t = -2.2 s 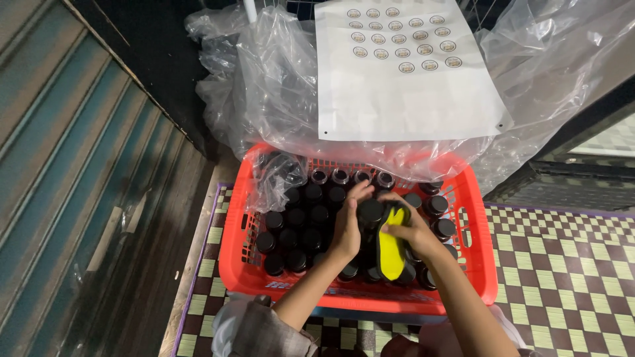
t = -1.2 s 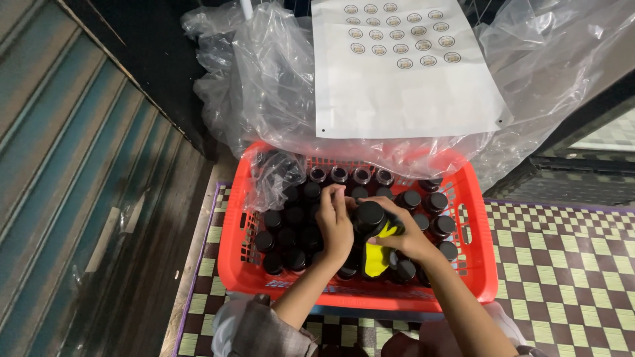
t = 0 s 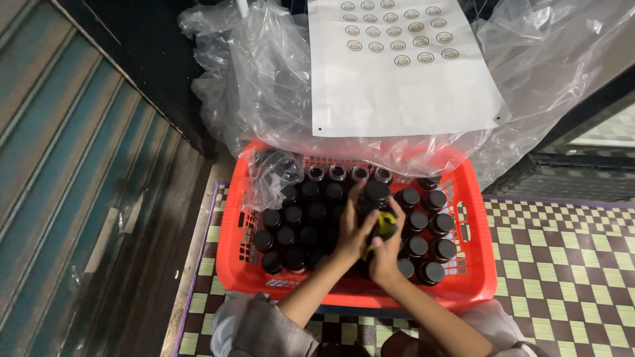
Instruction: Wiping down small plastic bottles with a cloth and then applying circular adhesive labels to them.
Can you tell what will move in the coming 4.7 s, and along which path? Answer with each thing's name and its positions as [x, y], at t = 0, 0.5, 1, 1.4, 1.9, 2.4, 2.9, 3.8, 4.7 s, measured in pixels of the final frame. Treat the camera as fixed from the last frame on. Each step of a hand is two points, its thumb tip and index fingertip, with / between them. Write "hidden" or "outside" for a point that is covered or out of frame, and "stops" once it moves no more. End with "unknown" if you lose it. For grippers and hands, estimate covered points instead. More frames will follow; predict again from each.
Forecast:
dark plastic bottle with black cap: [372, 210] [358, 204] [355, 205] [336, 200] [333, 190] [357, 204] [357, 217] [378, 199] [381, 220]
yellow and grey cloth: [383, 228] [362, 232] [374, 220] [356, 235] [367, 231] [367, 220] [387, 215] [392, 215] [413, 199]
left hand: [379, 211]/[364, 182] [345, 189]/[357, 176] [345, 190]/[358, 189] [318, 181]/[332, 175] [313, 176]/[327, 167] [342, 188]/[355, 190] [339, 186]/[354, 185] [358, 194]/[374, 193] [371, 202]/[381, 220]
right hand: [380, 241]/[396, 199] [364, 234]/[371, 221] [375, 221]/[372, 201] [342, 240]/[348, 217] [353, 223]/[354, 233] [351, 228]/[382, 190] [376, 217]/[372, 231] [364, 227]/[387, 197] [387, 206]/[412, 192]

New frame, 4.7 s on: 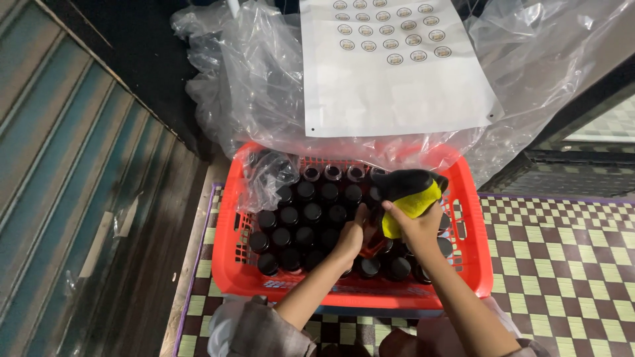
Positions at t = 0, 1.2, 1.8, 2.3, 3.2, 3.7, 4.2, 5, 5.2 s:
dark plastic bottle with black cap: [377, 220] [371, 217] [370, 222] [367, 222] [365, 205] [374, 223] [375, 220] stops
yellow and grey cloth: [409, 198] [387, 209] [395, 202] [385, 213] [375, 217] [387, 214] [398, 205] [386, 207] [397, 204]
left hand: [367, 202]/[377, 220] [364, 212]/[376, 222] [358, 217]/[367, 226] [354, 215]/[361, 228] [355, 205]/[362, 204] [355, 214]/[366, 219] [355, 216]/[366, 221] [356, 214]/[363, 219] [359, 216]/[369, 225]
right hand: [383, 206]/[408, 192] [363, 233]/[377, 200] [376, 211]/[385, 204] [364, 235]/[373, 208] [348, 222]/[379, 209] [354, 225]/[383, 209] [376, 211]/[388, 212] [360, 225]/[391, 185] [372, 221]/[406, 180]

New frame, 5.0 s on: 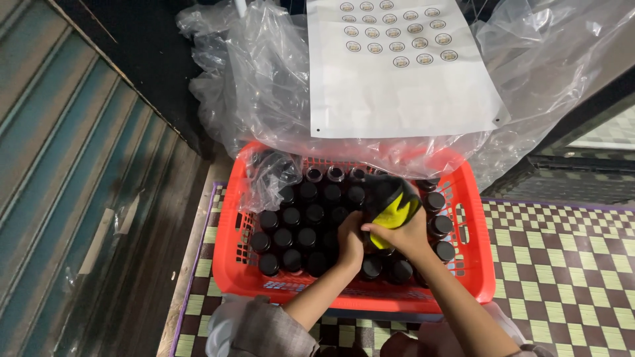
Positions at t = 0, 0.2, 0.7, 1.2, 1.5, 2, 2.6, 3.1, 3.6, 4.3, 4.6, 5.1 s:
dark plastic bottle with black cap: [377, 220] [380, 220] [383, 222] [380, 220] [375, 217] [365, 204] [358, 206] [366, 206] [368, 215] [369, 207] [372, 191] [346, 182]
yellow and grey cloth: [391, 208] [402, 206] [415, 213] [411, 207] [392, 209] [376, 218] [389, 220] [388, 217] [385, 219] [385, 220] [387, 215] [364, 229]
left hand: [359, 215]/[366, 221] [362, 217]/[372, 226] [363, 219]/[375, 224] [357, 217]/[366, 209] [356, 216]/[367, 205] [353, 212]/[354, 203] [344, 207]/[363, 200] [352, 207]/[363, 205] [353, 215]/[362, 211] [352, 220]/[342, 203] [368, 211]/[350, 187] [360, 207]/[356, 194]
right hand: [364, 227]/[396, 187] [377, 222]/[412, 182] [388, 212]/[401, 203] [382, 217]/[403, 198] [364, 229]/[386, 201] [350, 229]/[372, 198] [372, 238]/[384, 215] [367, 239]/[376, 197] [360, 244]/[386, 192] [354, 229]/[367, 206] [368, 215]/[370, 210] [350, 250]/[370, 198]

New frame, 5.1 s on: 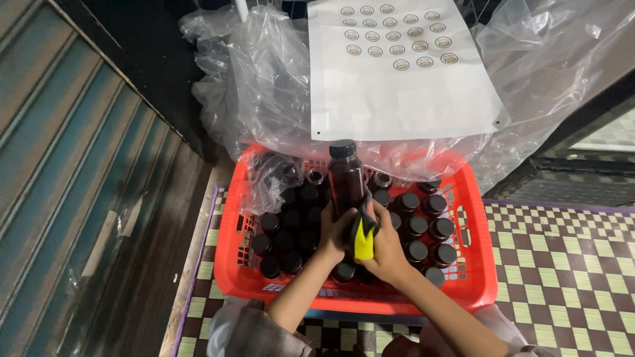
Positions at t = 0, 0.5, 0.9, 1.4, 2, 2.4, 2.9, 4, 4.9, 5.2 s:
dark plastic bottle with black cap: [346, 185] [390, 206] [394, 211] [399, 209] [356, 199] [344, 196] [366, 197] [373, 205] [353, 195] [362, 199]
yellow and grey cloth: [364, 232] [414, 223] [422, 211] [424, 211] [369, 234] [361, 236] [371, 229] [384, 224] [377, 229] [370, 232]
left hand: [361, 210]/[356, 197] [393, 241]/[392, 221] [393, 241]/[381, 224] [389, 228]/[367, 204] [341, 197]/[364, 187] [329, 187]/[350, 178] [344, 198]/[351, 195] [353, 205]/[373, 208] [364, 208]/[348, 186] [361, 212]/[349, 188]
right hand: [351, 252]/[370, 201] [413, 222]/[413, 198] [430, 205]/[413, 198] [429, 204]/[413, 198] [366, 241]/[388, 200] [365, 245]/[365, 219] [357, 250]/[384, 212] [367, 225]/[379, 221] [381, 227]/[383, 208] [360, 239]/[389, 196]

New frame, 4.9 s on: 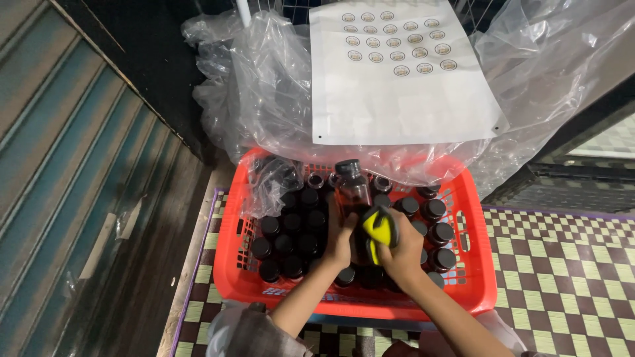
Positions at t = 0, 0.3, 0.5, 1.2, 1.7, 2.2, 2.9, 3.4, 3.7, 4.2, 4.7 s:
dark plastic bottle with black cap: [353, 198] [362, 203] [372, 209] [379, 221] [400, 227] [396, 230] [399, 235] [396, 229] [394, 234] stops
yellow and grey cloth: [377, 232] [370, 236] [379, 237] [398, 218] [433, 215] [415, 219] [434, 218] [402, 222] [401, 223] [409, 220] [410, 219]
left hand: [365, 212]/[348, 189] [362, 215]/[350, 191] [365, 229]/[365, 190] [385, 232]/[353, 184] [405, 249]/[387, 214] [399, 247]/[388, 220] [406, 262]/[389, 231] [412, 252]/[395, 230] [410, 255]/[397, 226] [408, 256]/[392, 230] [402, 254]/[389, 227]
right hand: [381, 230]/[384, 212] [361, 242]/[390, 200] [365, 241]/[404, 192] [377, 232]/[391, 210] [409, 219]/[425, 204] [397, 225]/[416, 193] [413, 213]/[431, 207] [396, 239]/[400, 192] [407, 233]/[394, 193] [414, 220]/[418, 203] [391, 222]/[412, 202]

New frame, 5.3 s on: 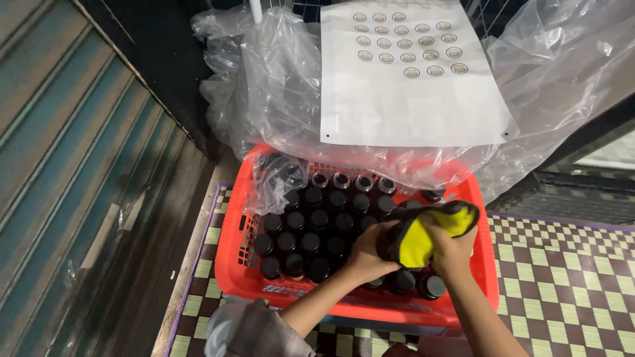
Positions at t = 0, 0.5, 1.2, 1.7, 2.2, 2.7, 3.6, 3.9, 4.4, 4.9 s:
dark plastic bottle with black cap: [397, 238] [374, 207] [383, 216] [390, 214] [385, 227] [386, 233] [379, 207] [380, 213] [371, 205] [366, 211]
yellow and grey cloth: [429, 230] [411, 229] [381, 249] [404, 246] [411, 237] [428, 222] [384, 227] [402, 228] [389, 235] [393, 226]
left hand: [402, 263]/[398, 224] [387, 245]/[355, 177] [367, 234]/[384, 216] [381, 249]/[374, 185] [390, 277]/[381, 193] [392, 268]/[379, 214] [371, 228]/[382, 215] [384, 227]/[386, 218] [365, 218]/[357, 176] [353, 230]/[357, 207]
right hand: [420, 220]/[432, 216] [392, 229]/[394, 223] [380, 259]/[415, 213] [419, 226]/[414, 223] [410, 235]/[407, 215] [417, 216]/[434, 197] [375, 252]/[408, 213] [405, 228]/[412, 196] [395, 223]/[384, 200] [384, 250]/[386, 213]

